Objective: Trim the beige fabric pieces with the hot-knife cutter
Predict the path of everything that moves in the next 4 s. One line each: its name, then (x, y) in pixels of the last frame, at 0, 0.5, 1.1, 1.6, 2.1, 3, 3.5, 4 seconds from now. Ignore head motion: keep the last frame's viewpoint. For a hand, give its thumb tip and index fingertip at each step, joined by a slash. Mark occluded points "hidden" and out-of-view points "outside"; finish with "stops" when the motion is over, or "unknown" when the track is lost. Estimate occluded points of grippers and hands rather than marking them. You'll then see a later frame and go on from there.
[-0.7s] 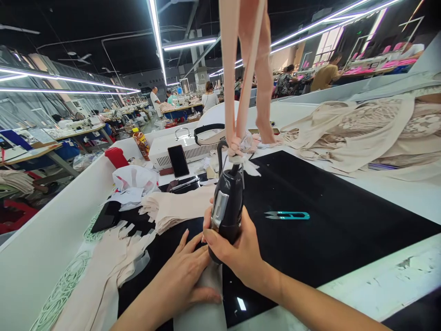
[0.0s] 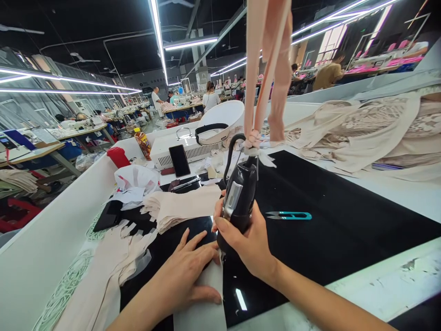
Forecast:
black hot-knife cutter: (238, 204) (241, 209) (239, 214) (239, 221) (239, 228) (247, 215) (254, 218) (247, 206)
beige fabric piece: (203, 308) (203, 312) (204, 315) (201, 318) (203, 309) (207, 293) (209, 293) (210, 291)
left hand: (226, 311)/(219, 269) (222, 309)/(223, 264) (222, 311)/(224, 263) (220, 302)/(231, 251) unknown
right hand: (212, 217)/(224, 208) (213, 222)/(226, 211) (211, 227)/(225, 214) (212, 242)/(220, 219) (211, 249)/(219, 224) (212, 235)/(227, 213) (225, 238)/(232, 210) (221, 225)/(227, 200)

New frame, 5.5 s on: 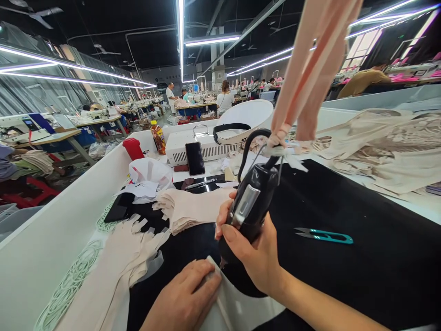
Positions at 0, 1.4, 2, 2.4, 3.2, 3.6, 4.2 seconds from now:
black hot-knife cutter: (250, 210) (252, 220) (265, 225) (256, 226) (329, 244) (313, 237) (305, 234)
beige fabric piece: (227, 303) (232, 312) (231, 311) (231, 311) (200, 303) (196, 306) (193, 306)
left hand: (215, 289)/(222, 278) (222, 303)/(227, 291) (217, 307)/(228, 297) (217, 307)/(227, 299) (252, 320)/(252, 306) (243, 322)/(255, 308) (243, 319)/(255, 305)
right hand: (215, 223)/(229, 205) (223, 240)/(237, 225) (234, 247)/(256, 231) (236, 245)/(249, 231) (290, 262)/(314, 242) (273, 257)/(296, 241) (259, 256)/(280, 231)

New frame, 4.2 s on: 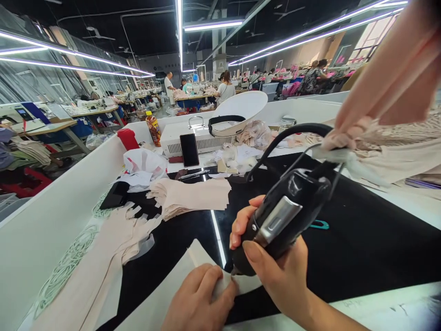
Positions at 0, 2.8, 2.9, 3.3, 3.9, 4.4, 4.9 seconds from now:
black hot-knife cutter: (283, 219) hidden hidden (310, 182) stops
beige fabric piece: (181, 280) (173, 278) (167, 293) (185, 229) (195, 197) (189, 198) (189, 198)
beige fabric piece: hidden hidden hidden hidden hidden (98, 280) (86, 304)
left hand: (223, 290)/(236, 280) (180, 234)/(180, 217) (158, 230)/(163, 216) (160, 203)/(162, 197) unknown

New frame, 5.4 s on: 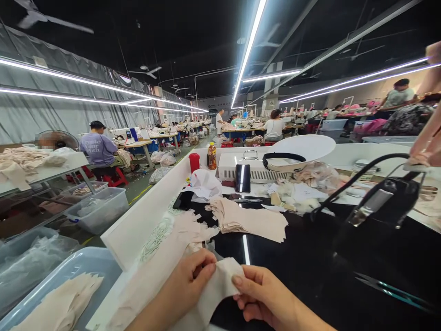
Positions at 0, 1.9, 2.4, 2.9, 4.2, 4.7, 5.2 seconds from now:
black hot-knife cutter: (378, 216) (378, 216) (378, 216) (378, 216) (384, 225) (401, 261) (389, 264)
beige fabric piece: (210, 292) (248, 299) (247, 287) (249, 288) (233, 280) stops
left hand: (218, 264)/(214, 276) (225, 280)/(222, 287) unknown
right hand: (231, 272)/(227, 287) (276, 275)/(272, 278) (282, 255)/(267, 251) (271, 279)/(258, 273) (335, 223)/(354, 217) (352, 271)/(350, 252) (343, 281)/(337, 256)

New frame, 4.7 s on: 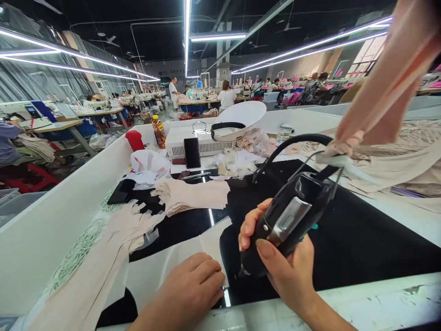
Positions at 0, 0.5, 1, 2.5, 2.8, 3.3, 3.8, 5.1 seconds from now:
black hot-knife cutter: (289, 221) (282, 229) (279, 228) (273, 228) (270, 227) (271, 225) (270, 226) (281, 196)
left hand: (227, 286)/(225, 282) (225, 279)/(230, 283) (224, 281)/(231, 280) (220, 286)/(224, 273) stops
right hand: (257, 236)/(260, 213) (249, 250)/(250, 221) (248, 249)/(251, 223) (245, 243)/(248, 222) (243, 242)/(248, 220) (243, 240)/(249, 219) (240, 234)/(246, 219) (249, 199)/(264, 193)

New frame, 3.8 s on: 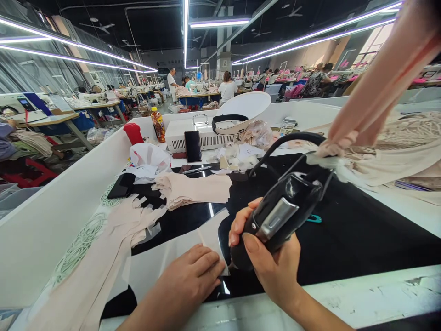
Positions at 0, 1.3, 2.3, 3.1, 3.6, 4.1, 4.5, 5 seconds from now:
black hot-knife cutter: (276, 219) (285, 189) (282, 191) (283, 189) (282, 187) (275, 187) (284, 189) (279, 187)
beige fabric piece: (174, 257) hidden (178, 267) stops
right hand: (244, 227)/(250, 211) (252, 192)/(267, 185) (250, 199)/(264, 190) (251, 197)/(265, 190) (252, 190)/(266, 184) (250, 191)/(262, 183) (252, 197)/(266, 189) (252, 192)/(266, 184)

